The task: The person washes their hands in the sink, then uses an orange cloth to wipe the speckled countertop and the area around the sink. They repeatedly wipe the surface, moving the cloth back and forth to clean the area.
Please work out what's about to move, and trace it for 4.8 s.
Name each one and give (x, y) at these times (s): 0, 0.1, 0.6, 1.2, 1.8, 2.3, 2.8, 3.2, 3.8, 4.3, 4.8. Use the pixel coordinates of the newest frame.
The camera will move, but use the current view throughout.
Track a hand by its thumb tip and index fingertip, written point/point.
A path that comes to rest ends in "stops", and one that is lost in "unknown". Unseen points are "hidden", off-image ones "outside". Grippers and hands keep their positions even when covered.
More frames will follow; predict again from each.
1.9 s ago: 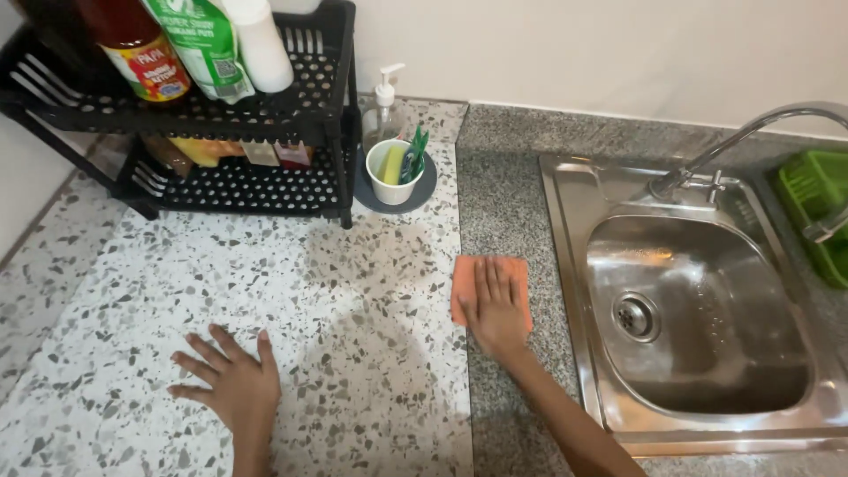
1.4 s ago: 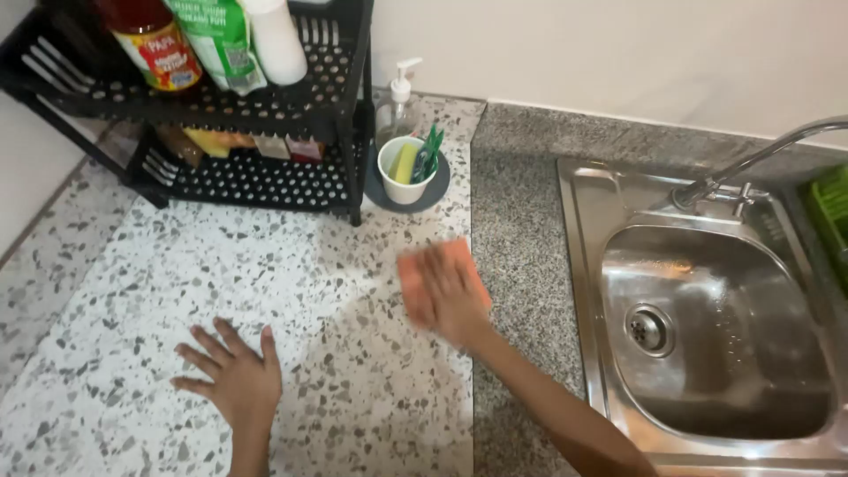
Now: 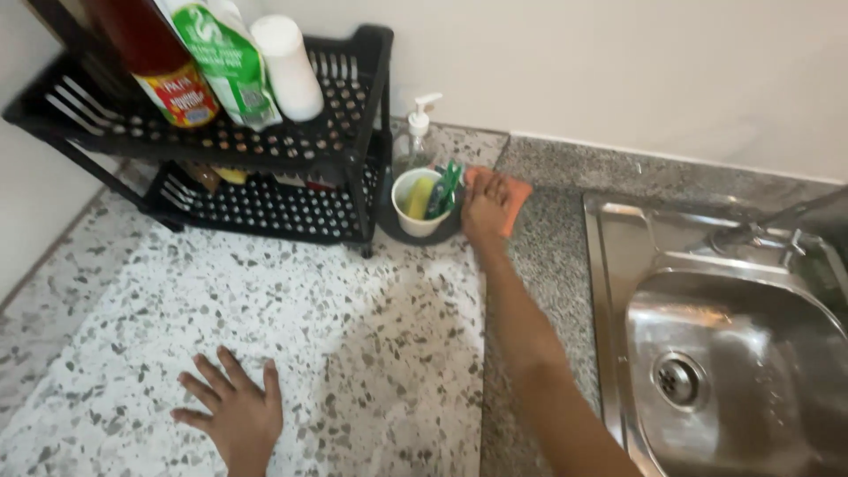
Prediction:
orange cloth: (498, 199) (500, 207) (538, 251) (549, 301) (549, 271) (555, 258) (550, 379) outside outside (481, 471) outside
right hand: (468, 190)/(484, 175) (477, 205)/(480, 185) (508, 255)/(536, 225) (519, 308)/(544, 273) (526, 277)/(550, 245) (530, 255)/(555, 231) (524, 388)/(547, 356) outside outside (441, 467)/(471, 428) outside

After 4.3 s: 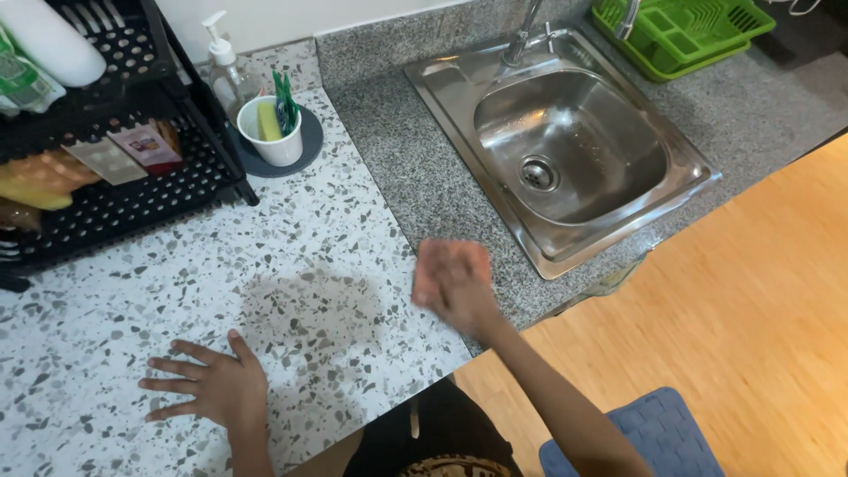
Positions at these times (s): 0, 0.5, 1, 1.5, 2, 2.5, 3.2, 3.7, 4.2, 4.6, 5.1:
orange cloth: (450, 274) (571, 264) (568, 246) (536, 257) (552, 217) (488, 200) (456, 338) (442, 332) (454, 313) (487, 296) (296, 229)
left hand: (232, 331)/(167, 346) (235, 326)/(170, 338) (238, 320)/(170, 333) (237, 321)/(165, 330) (240, 309)/(172, 320) (238, 318)/(174, 332) (236, 320)/(174, 332) (237, 324)/(174, 334) (448, 314)/(433, 286) (530, 309)/(509, 267) (332, 221)/(302, 203)
right hand: (422, 289)/(427, 251) (610, 255)/(585, 239) (548, 248)/(565, 221) (524, 253)/(524, 234) (529, 203)/(536, 196) (457, 224)/(464, 187) (449, 378)/(424, 347) (464, 309)/(445, 299) (516, 235)/(538, 219) stops

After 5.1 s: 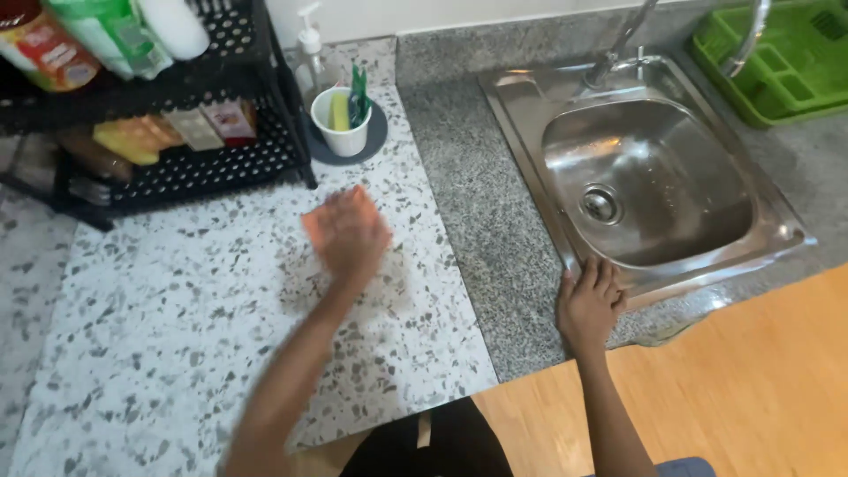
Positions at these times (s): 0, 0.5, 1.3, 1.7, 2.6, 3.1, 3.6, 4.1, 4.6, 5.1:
orange cloth: (344, 224) (379, 263) (338, 289) (255, 224) (285, 215) (299, 204) (306, 202) stops
left hand: (380, 221)/(355, 200) (409, 263)/(412, 233) (363, 283)/(366, 284) (292, 218)/(265, 215) (284, 203)/(263, 188) (321, 190)/(302, 171) (318, 194)/(305, 173) (323, 192)/(300, 174) (331, 195)/(301, 174) (330, 186)/(303, 172)

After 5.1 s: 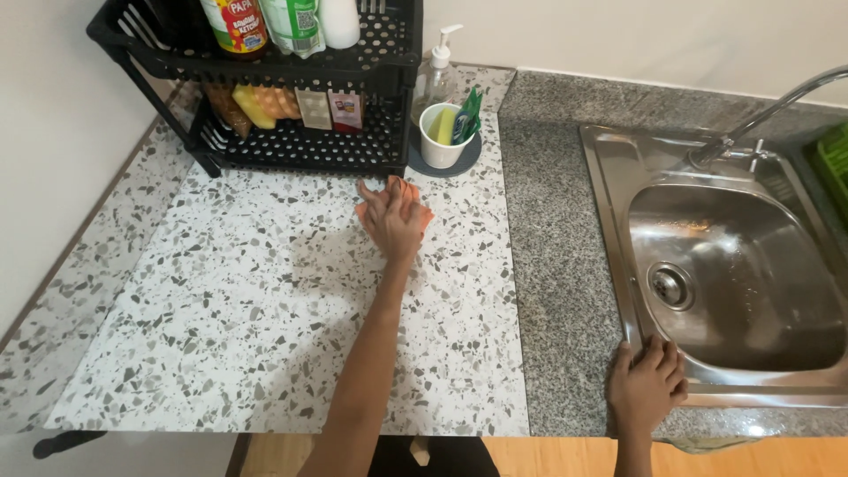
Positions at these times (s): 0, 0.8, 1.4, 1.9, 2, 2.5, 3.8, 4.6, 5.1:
orange cloth: (395, 209) (403, 270) (451, 352) (374, 319) (457, 354) (474, 413) (404, 316) (265, 331) (252, 423)
left hand: (417, 199)/(397, 181) (425, 284)/(427, 251) (483, 356)/(475, 324) (394, 310)/(377, 300) (523, 394)/(477, 330) (474, 433)/(505, 418) (405, 280)/(395, 280) (285, 323)/(280, 325) (283, 428)/(272, 413)
right hand: (627, 344)/(657, 337) (621, 343)/(651, 333) (626, 342)/(655, 333) (628, 346)/(658, 337) (627, 343)/(659, 338) (626, 343)/(657, 333) (621, 346)/(648, 335) (623, 349)/(648, 335) (616, 342)/(639, 333)

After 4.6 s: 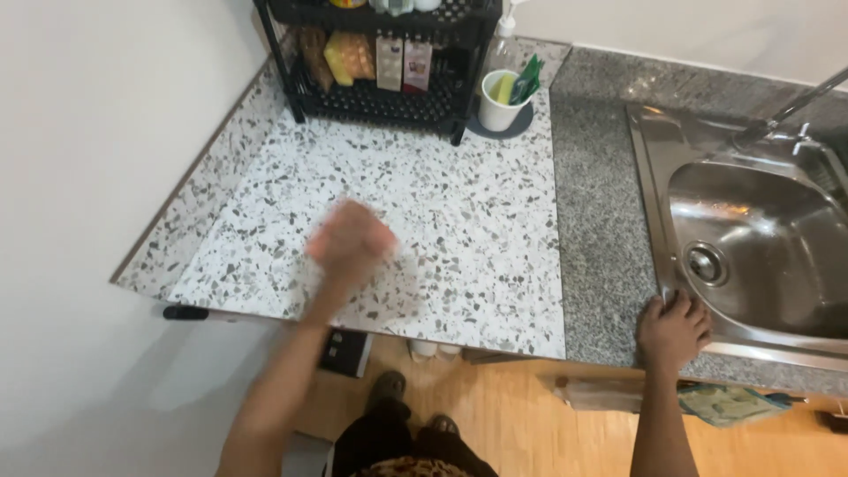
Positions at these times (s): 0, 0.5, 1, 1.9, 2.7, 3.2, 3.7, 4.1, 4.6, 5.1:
orange cloth: (351, 236) (347, 295) (402, 292) (350, 160) (365, 147) (460, 198) (455, 259) (445, 312) (441, 289) (585, 304)
left hand: (367, 231)/(363, 233) (376, 296)/(359, 295) (417, 292)/(410, 284) (374, 161)/(344, 148) (383, 131)/(353, 120) (488, 205)/(464, 170) (455, 348)/(445, 284) (420, 331)/(429, 329) (372, 251)/(365, 235) (305, 250)/(278, 229)
right hand: (659, 300)/(684, 291) (652, 296)/(674, 291) (653, 297)/(679, 291) (636, 313)/(669, 308) (636, 306)/(671, 302) (638, 307)/(671, 303) (456, 322)/(480, 276) (482, 346)/(475, 341) (451, 261)/(436, 277) (563, 272)/(566, 279)

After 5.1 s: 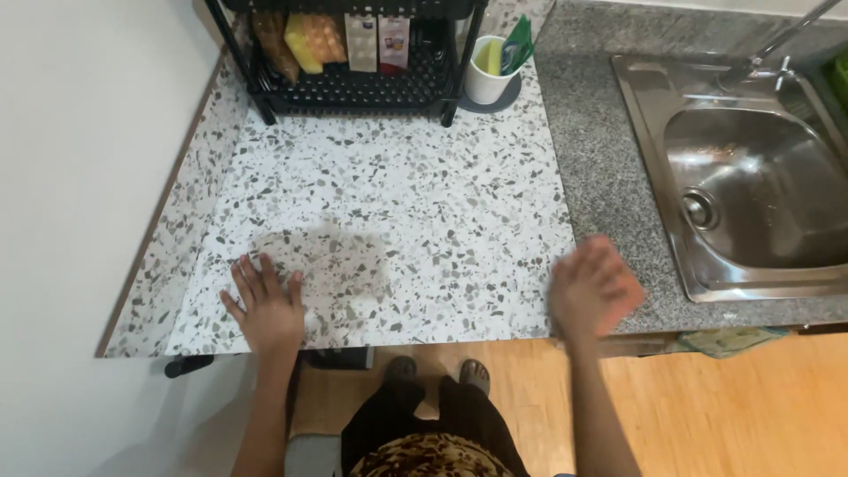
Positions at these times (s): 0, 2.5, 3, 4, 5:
orange cloth: (603, 285) (328, 330) (311, 217) (256, 160) (335, 147)
left hand: (297, 275)/(261, 257) (364, 322)/(357, 292) (333, 224)/(312, 193) (276, 135)/(244, 119) (370, 131)/(343, 112)
right hand: (576, 255)/(579, 261) (553, 288)/(554, 273) (559, 290)/(556, 271) (556, 302)/(548, 283) (553, 299)/(548, 280)

